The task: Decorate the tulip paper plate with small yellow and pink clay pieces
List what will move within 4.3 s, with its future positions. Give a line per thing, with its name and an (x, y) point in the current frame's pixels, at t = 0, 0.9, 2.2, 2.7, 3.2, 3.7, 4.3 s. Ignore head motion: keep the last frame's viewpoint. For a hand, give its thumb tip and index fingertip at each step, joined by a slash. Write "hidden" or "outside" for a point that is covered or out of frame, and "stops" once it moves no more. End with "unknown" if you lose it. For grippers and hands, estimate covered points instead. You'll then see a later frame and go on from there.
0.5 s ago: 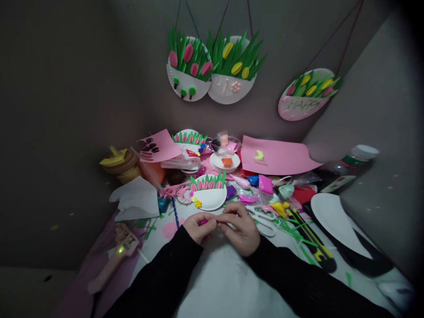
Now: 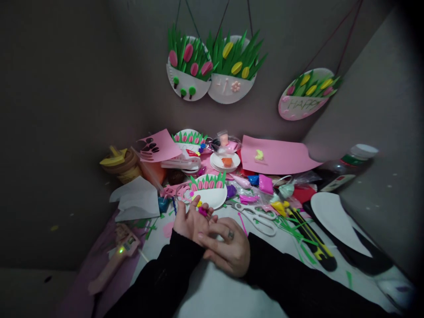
left hand: (181, 199)/(200, 199) (173, 201)/(193, 196) (176, 201)/(196, 197) (176, 202)/(196, 198) (176, 202)/(196, 197) (174, 202)/(194, 196) (172, 202)/(193, 195)
right hand: (206, 250)/(198, 233) (208, 262)/(198, 230) (209, 263)/(198, 234) (209, 260)/(199, 232) (208, 267)/(197, 234) (207, 262)/(197, 235) (207, 262)/(196, 235)

